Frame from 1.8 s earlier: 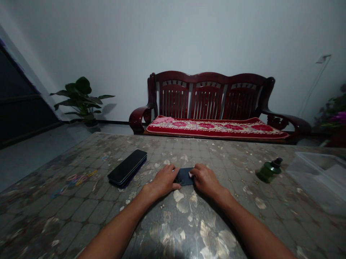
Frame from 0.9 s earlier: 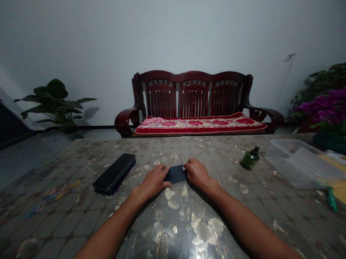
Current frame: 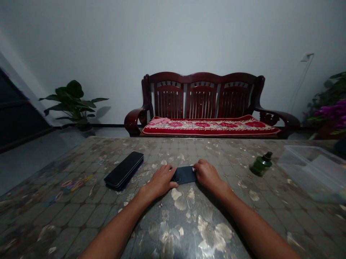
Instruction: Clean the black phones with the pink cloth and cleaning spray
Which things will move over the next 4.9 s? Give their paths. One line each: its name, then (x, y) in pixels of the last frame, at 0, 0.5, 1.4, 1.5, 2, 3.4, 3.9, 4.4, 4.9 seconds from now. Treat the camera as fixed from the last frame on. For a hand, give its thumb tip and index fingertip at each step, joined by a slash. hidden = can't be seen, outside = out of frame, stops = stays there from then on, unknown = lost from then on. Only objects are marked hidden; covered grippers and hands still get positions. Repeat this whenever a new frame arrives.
dark blue smartphone: (184, 175) (183, 175) (184, 175) (184, 174) (184, 174) (186, 171) (186, 166) (186, 167) (188, 171)
pink cloth: (194, 169) (193, 169) (194, 169) (193, 169) (194, 168) (198, 163) (198, 159) (199, 159) (204, 164)
left hand: (176, 186)/(178, 173) (176, 186)/(177, 172) (170, 185)/(178, 172) (169, 185)/(177, 171) (172, 186)/(178, 172) (173, 180)/(180, 171) (174, 170)/(177, 165) (175, 173)/(178, 169) (175, 180)/(178, 172)
right hand: (197, 171)/(194, 172) (198, 171)/(194, 171) (198, 171)/(194, 171) (197, 171)/(193, 172) (198, 170)/(194, 171) (202, 165)/(195, 162) (202, 161)/(196, 158) (203, 162)/(197, 160) (206, 167)/(201, 166)

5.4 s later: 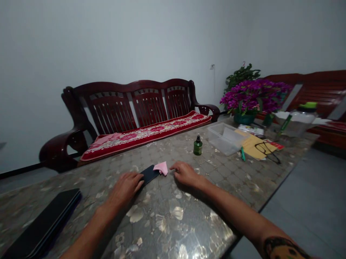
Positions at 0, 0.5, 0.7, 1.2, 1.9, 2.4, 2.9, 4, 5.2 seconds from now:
dark blue smartphone: (147, 176) (143, 178) (143, 178) (143, 178) (143, 178) (143, 178) (143, 178) (144, 177) (134, 186)
yellow notebook with red characters: (257, 145) (257, 145) (257, 145) (257, 145) (251, 143) (250, 145) hidden (175, 187) (177, 186)
left hand: (143, 181)/(145, 179) (163, 176)/(167, 175) (161, 176)/(163, 174) (156, 179)/(158, 176) (162, 153)/(165, 147) (150, 162)/(153, 156) (148, 165)/(149, 161) (143, 191)/(145, 173) (137, 179)/(134, 181)
right hand: (176, 173)/(169, 170) (242, 158)/(239, 160) (253, 149)/(249, 147) (252, 142)/(253, 140) (252, 140)/(257, 139) (256, 142)/(258, 141) unknown

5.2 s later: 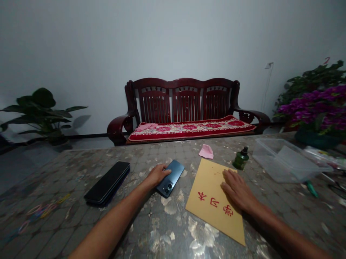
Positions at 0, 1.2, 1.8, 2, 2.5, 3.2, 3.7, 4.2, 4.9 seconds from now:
pink cloth: (206, 152) (206, 152) (205, 151) (207, 151) (180, 162) (170, 173) (174, 169) (170, 172) (173, 167)
yellow notebook with red characters: (215, 196) (178, 184) stops
left hand: (172, 172)/(169, 173) (165, 179)/(167, 173) (162, 206)/(166, 187) (165, 202)/(169, 184) (164, 192)/(172, 184) (171, 193)/(174, 184) stops
right hand: (222, 182)/(221, 172) (200, 160)/(196, 152) (208, 153)/(206, 149) (209, 151)/(207, 150) (180, 161)/(179, 161) (173, 171)/(171, 174) (179, 161)/(176, 162) (178, 171)/(176, 171) (177, 169)/(179, 171)

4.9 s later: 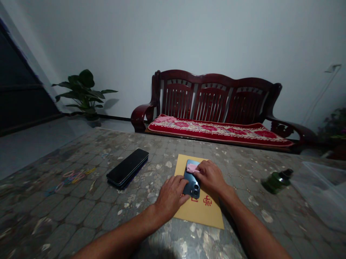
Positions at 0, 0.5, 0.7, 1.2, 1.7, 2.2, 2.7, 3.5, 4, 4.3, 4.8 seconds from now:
dark blue smartphone: (192, 179) (192, 179) (192, 179) (192, 179) (192, 178) (190, 175) (189, 172) (188, 168) (186, 165) (187, 164) (188, 169)
pink cloth: (192, 168) (192, 171) (190, 170) (193, 165) (196, 165) (194, 167) (191, 173) (196, 159) (193, 159) (186, 167) (197, 159)
left hand: (186, 195)/(188, 185) (187, 195)/(189, 184) (187, 195)/(188, 184) (194, 198)/(188, 182) (196, 195)/(190, 176) (182, 190)/(187, 172) unknown
right hand: (196, 171)/(198, 173) (191, 171)/(192, 172) (193, 169)/(192, 170) (195, 166)/(193, 167) (194, 165)/(194, 167) (195, 167)/(194, 170) (193, 169)/(193, 173) (196, 160)/(194, 162) (192, 160)/(190, 162) (190, 167)/(186, 167) (198, 160)/(194, 160)

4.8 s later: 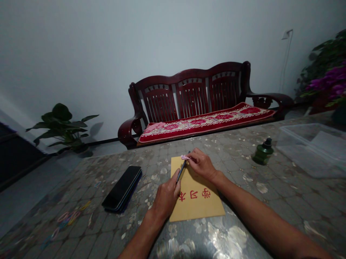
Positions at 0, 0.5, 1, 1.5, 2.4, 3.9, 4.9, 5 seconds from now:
dark blue smartphone: (181, 170) (184, 168) (192, 178) stops
pink cloth: (185, 158) (191, 153) (188, 158) (188, 160) (192, 161) (191, 165) (193, 169) (192, 170)
left hand: (177, 182)/(181, 169) (178, 181)/(180, 170) (195, 192)/(189, 177) (190, 199)/(185, 177) (191, 199)/(197, 192) stops
right hand: (187, 158)/(185, 159) (190, 154)/(189, 155) (190, 158)/(189, 160) (189, 160)/(189, 162) (194, 161)/(193, 162) (197, 167)/(193, 169) (198, 169)/(194, 171) (198, 171)/(193, 172)

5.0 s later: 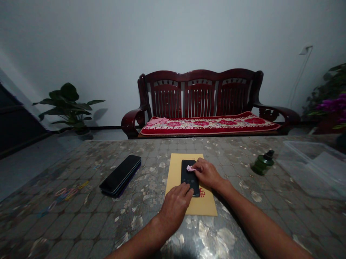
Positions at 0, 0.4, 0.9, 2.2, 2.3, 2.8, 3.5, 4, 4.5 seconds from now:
dark blue smartphone: (190, 178) (190, 178) (190, 177) (189, 179) (187, 180) (184, 182) (182, 180) (182, 180) (186, 174)
pink cloth: (190, 168) (191, 164) (192, 162) (202, 167) (197, 167) (191, 167) (182, 174) (189, 168) (197, 158)
left hand: (186, 197)/(193, 191) (194, 200)/(193, 194) (195, 195)/(193, 185) (177, 192)/(182, 176) (177, 192)/(181, 176) (178, 193)/(178, 176) (179, 190)/(178, 172) (176, 193)/(179, 179) (175, 180)/(176, 176)
right hand: (196, 170)/(191, 171) (196, 167)/(192, 167) (191, 162)/(191, 164) (205, 166)/(206, 169) (200, 166)/(201, 170) (194, 168)/(193, 170) (187, 174)/(186, 176) (190, 167)/(190, 171) (194, 157)/(199, 161)

